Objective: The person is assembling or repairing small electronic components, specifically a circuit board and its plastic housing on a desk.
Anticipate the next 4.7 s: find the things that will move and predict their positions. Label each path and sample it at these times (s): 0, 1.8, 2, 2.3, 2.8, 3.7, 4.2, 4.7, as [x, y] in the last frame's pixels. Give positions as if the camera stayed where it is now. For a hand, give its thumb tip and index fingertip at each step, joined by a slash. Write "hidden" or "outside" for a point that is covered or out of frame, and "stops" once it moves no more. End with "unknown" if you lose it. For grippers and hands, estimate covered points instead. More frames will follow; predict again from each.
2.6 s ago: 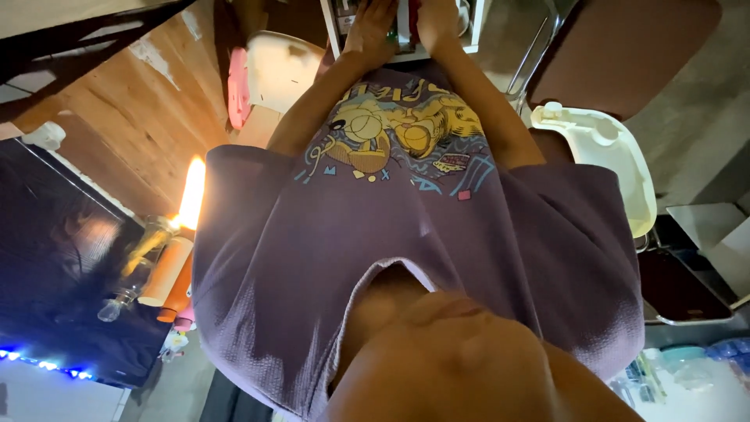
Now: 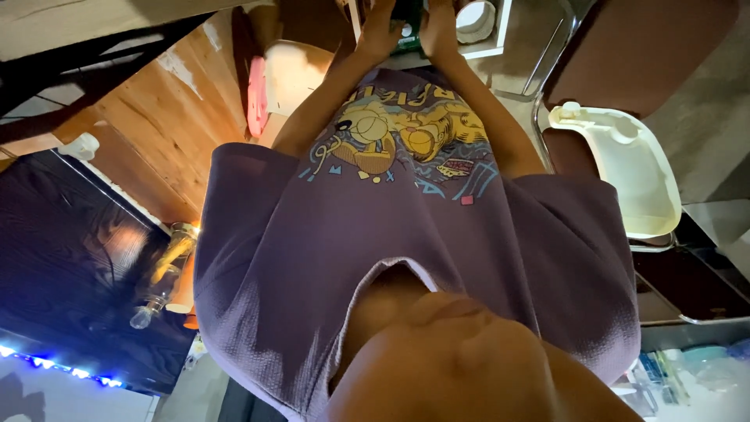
clear plastic packet with red label: hidden outside outside outside outside [418, 3] outside [408, 0]
left hand: [404, 19]/outside outside outside outside outside outside outside [394, 9]/outside

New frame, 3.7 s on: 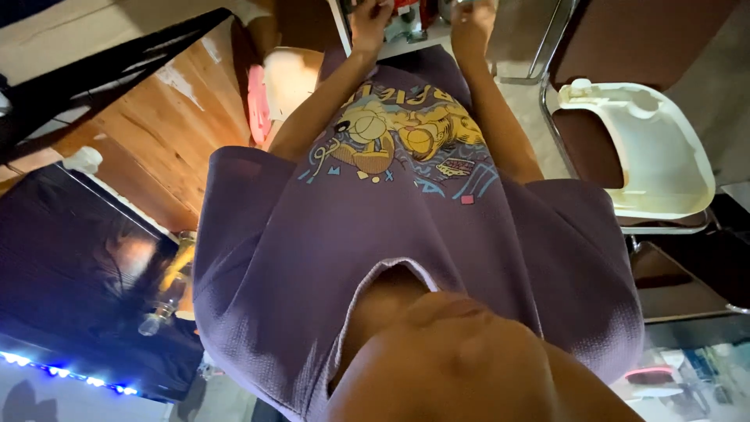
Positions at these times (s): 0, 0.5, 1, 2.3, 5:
clear plastic packet with red label: [407, 9] outside [395, 7] hidden [392, 23]

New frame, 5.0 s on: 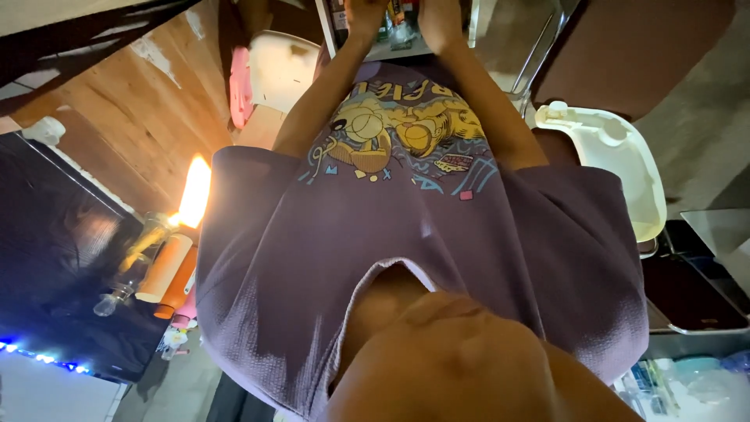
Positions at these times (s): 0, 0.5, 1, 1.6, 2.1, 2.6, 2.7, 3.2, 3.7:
small blue component: hidden hidden hidden hidden hidden hidden outside [463, 7] outside
right hand: outside/[424, 3] [419, 8]/outside outside outside unknown

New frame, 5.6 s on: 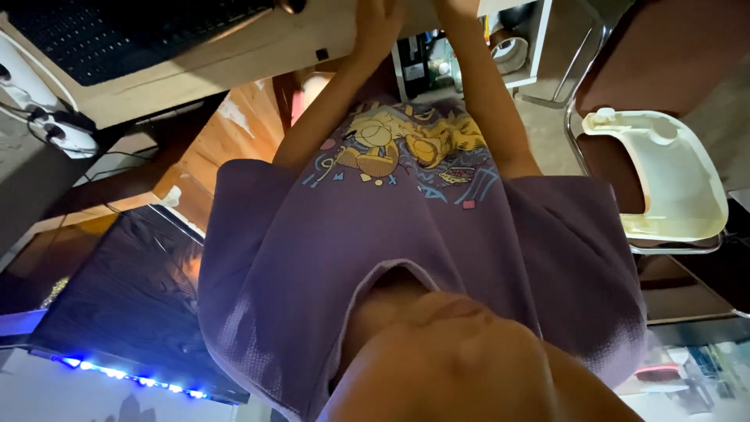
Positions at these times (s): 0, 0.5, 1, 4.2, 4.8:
left hand: outside outside [396, 24]/outside [381, 17]/[377, 13] unknown

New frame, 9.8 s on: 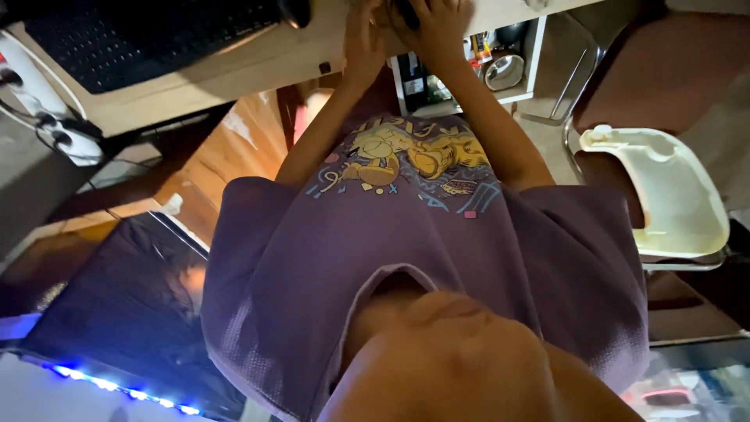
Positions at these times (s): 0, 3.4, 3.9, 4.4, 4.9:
black power adapter with cable: hidden [533, 39] [592, 8] outside [516, 8]

